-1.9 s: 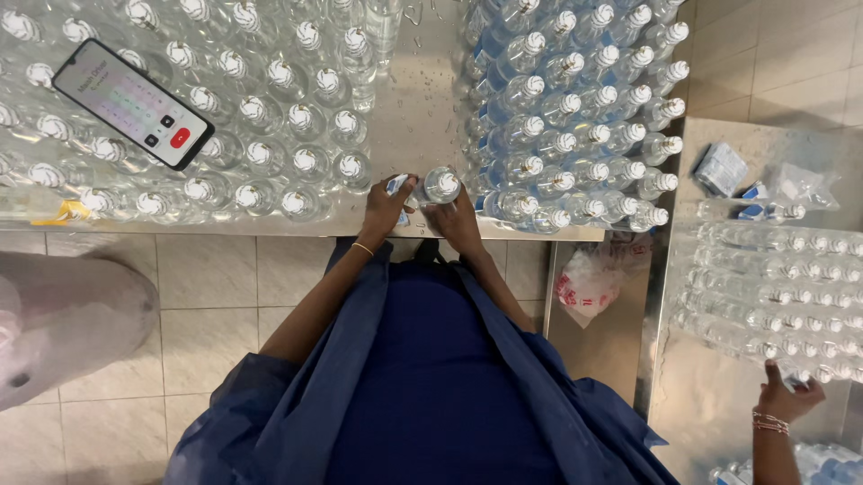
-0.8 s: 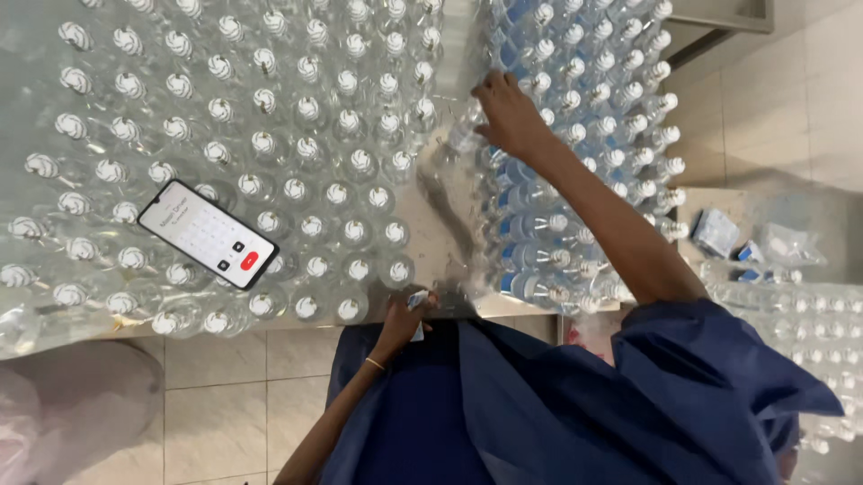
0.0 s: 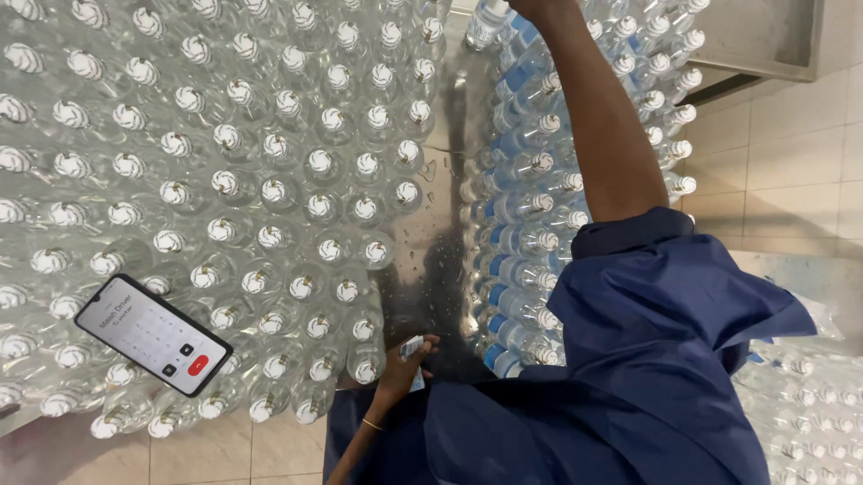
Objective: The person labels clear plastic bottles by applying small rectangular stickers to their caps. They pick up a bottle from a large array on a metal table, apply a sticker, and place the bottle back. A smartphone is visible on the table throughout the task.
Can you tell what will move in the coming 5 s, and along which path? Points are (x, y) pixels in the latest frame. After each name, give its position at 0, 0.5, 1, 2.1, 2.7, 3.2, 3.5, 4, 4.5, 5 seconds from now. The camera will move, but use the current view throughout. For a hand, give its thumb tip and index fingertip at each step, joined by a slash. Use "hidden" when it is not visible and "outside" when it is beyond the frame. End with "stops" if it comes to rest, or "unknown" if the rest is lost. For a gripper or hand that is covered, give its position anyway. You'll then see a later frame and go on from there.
clear bottle with white cap: (488, 22) (485, 55) hidden hidden hidden hidden hidden hidden hidden hidden
clear bottle with white cap: (406, 197) (406, 197) (419, 252) (451, 420) (451, 420) (451, 420) (451, 420) (451, 420) (453, 414) (449, 399)
stack of blue and white labels: (413, 349) (398, 376) (358, 423) (420, 446) (395, 441) (400, 403) (403, 408) (409, 396) (419, 401) (412, 383)
blue and white label sleeve: hidden hidden hidden hidden (433, 431) (448, 394) (447, 396) (448, 389) (449, 400) (446, 388)
left hand: (430, 351)/(437, 348) (418, 382)/(420, 367) (382, 416)/(398, 406) (445, 461)/(450, 434) (444, 441)/(414, 404) (420, 406)/(427, 384) (419, 406)/(431, 382) (430, 395)/(438, 377) (441, 410)/(447, 378) (434, 393)/(437, 363)
right hand: (482, 23)/(489, 8) (466, 183)/(452, 161) (400, 274)/(416, 240) (434, 456)/(437, 431) (462, 428)/(457, 414) (472, 390)/(469, 381) (474, 394)/(474, 381) (477, 387)/(468, 376) (456, 419)/(462, 398) (439, 413)/(467, 358)

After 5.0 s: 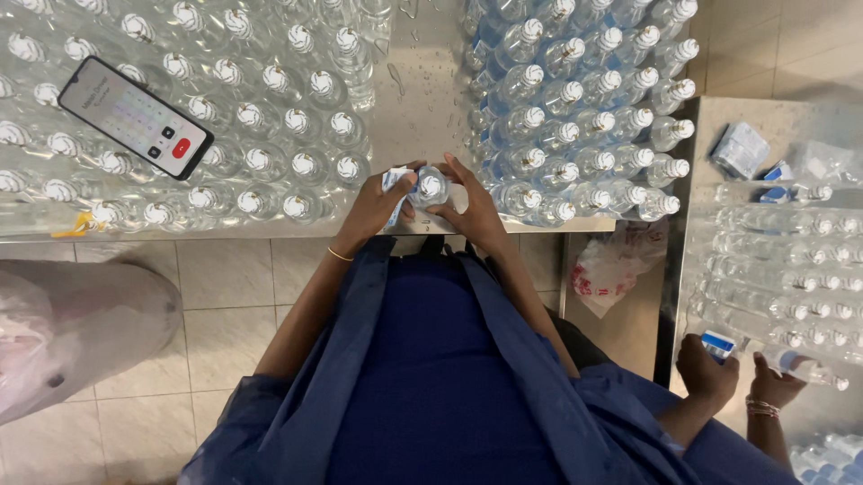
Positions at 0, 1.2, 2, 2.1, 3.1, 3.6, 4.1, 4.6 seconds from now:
clear bottle with white cap: (430, 189) (425, 192) (416, 183) (421, 141) outside outside hidden hidden
clear bottle with white cap: hidden hidden hidden hidden outside outside outside (425, 162)
stack of blue and white labels: (395, 182) (388, 203) (373, 217) (376, 219) (410, 194) (393, 211) (374, 233) (374, 239)
blue and white label sleeve: (430, 189) (425, 195) (411, 187) (418, 148) hidden hidden hidden hidden
left hand: (415, 184)/(420, 168) (405, 195)/(407, 184) (392, 213)/(394, 214) (394, 215)/(401, 223) (426, 183)/(435, 184) (406, 202)/(413, 198) (389, 229)/(396, 233) (381, 241)/(405, 229)
right hand: (425, 216)/(450, 157) (411, 213)/(427, 176) (413, 202)/(426, 155) (416, 166)/(425, 118) outside outside outside (428, 175)/(437, 158)

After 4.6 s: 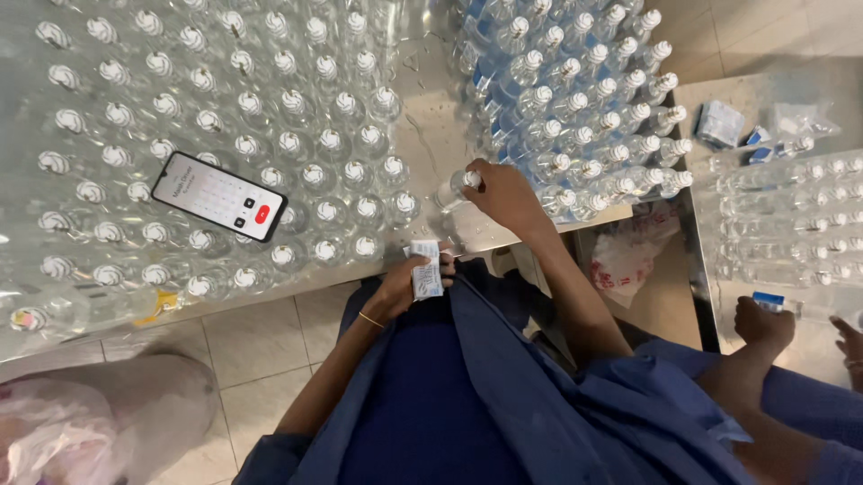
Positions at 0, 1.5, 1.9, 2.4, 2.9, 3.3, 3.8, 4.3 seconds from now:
clear bottle with white cap: (457, 189) (474, 193) (475, 196) (469, 198) stops
stack of blue and white labels: (426, 267) (425, 209) (442, 215) (431, 202) (435, 218) stops
blue and white label sleeve: hidden (471, 189) (473, 195) (466, 201) stops
left hand: (435, 266)/(451, 252) (449, 196)/(452, 192) (475, 218)/(464, 212) (453, 200)/(425, 194) (453, 217)/(444, 203) (446, 212)/(434, 207) (447, 212)/(427, 205) (445, 213)/(434, 206)
right hand: (468, 198)/(471, 182) (492, 178)/(485, 170) (486, 193)/(485, 179) (467, 223)/(479, 160) (454, 228)/(471, 168) (447, 226)/(462, 170) stops

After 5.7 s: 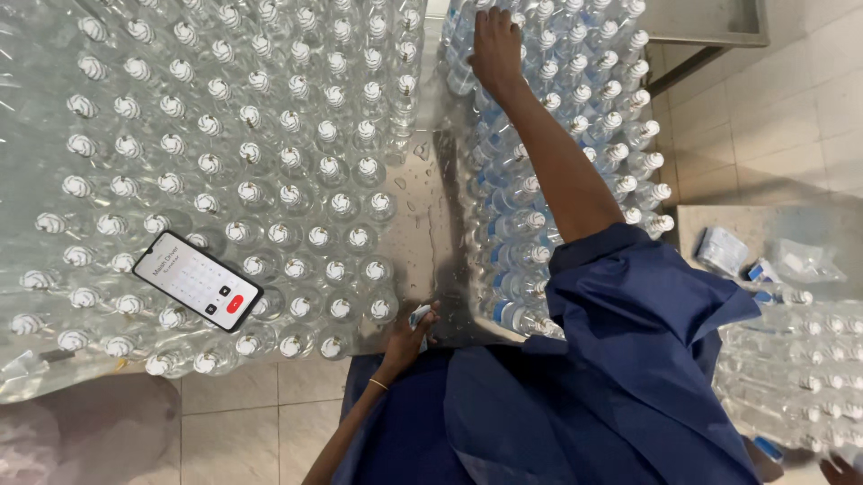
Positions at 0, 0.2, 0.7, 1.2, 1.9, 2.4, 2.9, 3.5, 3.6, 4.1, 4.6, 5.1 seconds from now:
clear bottle with white cap: (465, 61) (467, 56) (457, 86) hidden hidden hidden hidden hidden hidden hidden hidden hidden
clear bottle with white cap: (403, 100) (403, 100) (401, 122) (435, 297) (452, 321) stops
stack of blue and white labels: (421, 317) (421, 315) (408, 335) (395, 369) (419, 364) (412, 371) (394, 341) (412, 320) (414, 322) (407, 313) (413, 323) (405, 330)
blue and white label sleeve: hidden hidden hidden hidden hidden (443, 374) (450, 324) (460, 321) (464, 318) (456, 307) (454, 315) (448, 323)
left hand: (436, 318)/(441, 310) (436, 315)/(439, 306) (429, 336)/(436, 335) (404, 374)/(420, 361) (443, 365)/(437, 344) (428, 367)/(435, 357) (421, 340)/(423, 333) (442, 324)/(437, 317) (454, 330)/(440, 318) (440, 314)/(431, 309) (440, 326)/(433, 320) (431, 330)/(429, 324)
right hand: (459, 59)/(479, 10) (465, 63)/(441, 24) (393, 171)/(404, 138) (438, 314)/(453, 293) (428, 377)/(428, 353) (452, 363)/(449, 350) (468, 310)/(466, 300) (471, 308)/(460, 296) (472, 307)/(460, 295) (490, 312)/(482, 296) (471, 326)/(473, 307) (490, 325)/(474, 320)

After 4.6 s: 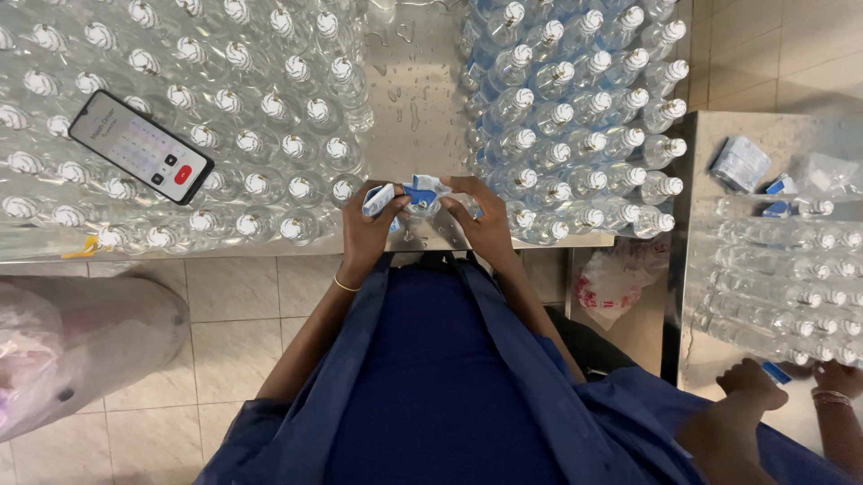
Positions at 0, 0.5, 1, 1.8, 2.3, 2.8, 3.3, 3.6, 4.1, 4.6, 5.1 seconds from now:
clear bottle with white cap: (425, 205) (425, 205) (425, 203) (423, 202) (420, 201) (420, 200) (419, 199) (419, 198) (418, 207) (416, 78) outside
stack of blue and white labels: (379, 199) (368, 203) (388, 211) (384, 219) (380, 217) (386, 212) (382, 215) (384, 214) (379, 222) (356, 250) (326, 262)
blue and white label sleeve: (425, 193) (416, 199) (425, 200) (421, 204) (419, 205) (420, 204) (419, 204) (420, 203) (414, 212) (408, 89) hidden
left hand: (409, 203)/(402, 198) (397, 205)/(395, 198) (413, 212)/(414, 202) (397, 218)/(402, 205) (389, 222)/(395, 203) (398, 212)/(400, 203) (400, 219)/(403, 214) (403, 218)/(403, 215) (402, 224)/(399, 218) (380, 263)/(379, 260) (344, 265)/(358, 265)
right hand: (443, 206)/(445, 184) (462, 204)/(444, 196) (450, 214)/(433, 203) (419, 232)/(447, 172) (405, 230)/(446, 166) (397, 226)/(434, 159) (404, 222)/(435, 163) (403, 223)/(430, 163) (423, 228)/(413, 195) (418, 86)/(422, 51) outside

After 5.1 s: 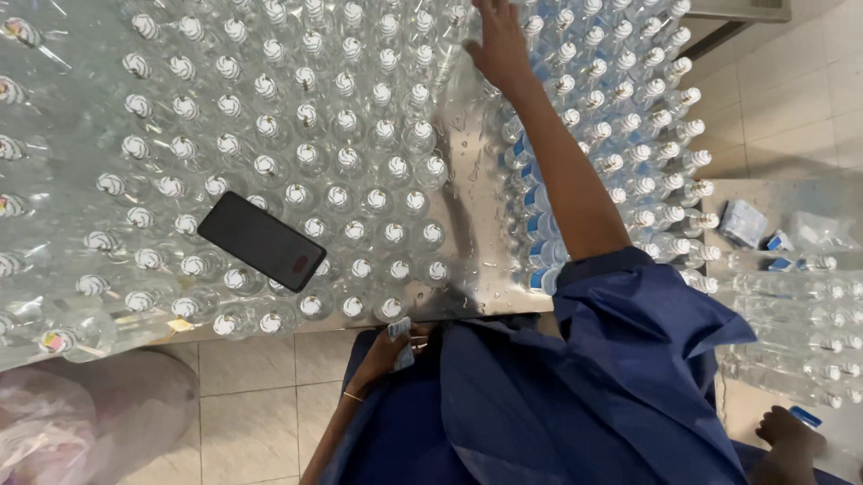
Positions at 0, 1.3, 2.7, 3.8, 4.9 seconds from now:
stack of blue and white labels: (401, 333) (478, 316) (467, 262) (493, 249) (471, 267)
blue and white label sleeve: hidden hidden (500, 269) (519, 259) (496, 268)
left hand: (420, 336)/(430, 334) (507, 323)/(494, 311) (492, 258)/(495, 257) (519, 247)/(509, 238) (482, 267)/(482, 252)
right hand: (439, 42)/outside (487, 323)/(483, 305) (544, 256)/(535, 246) (533, 281)/(535, 278) (492, 290)/(511, 239)

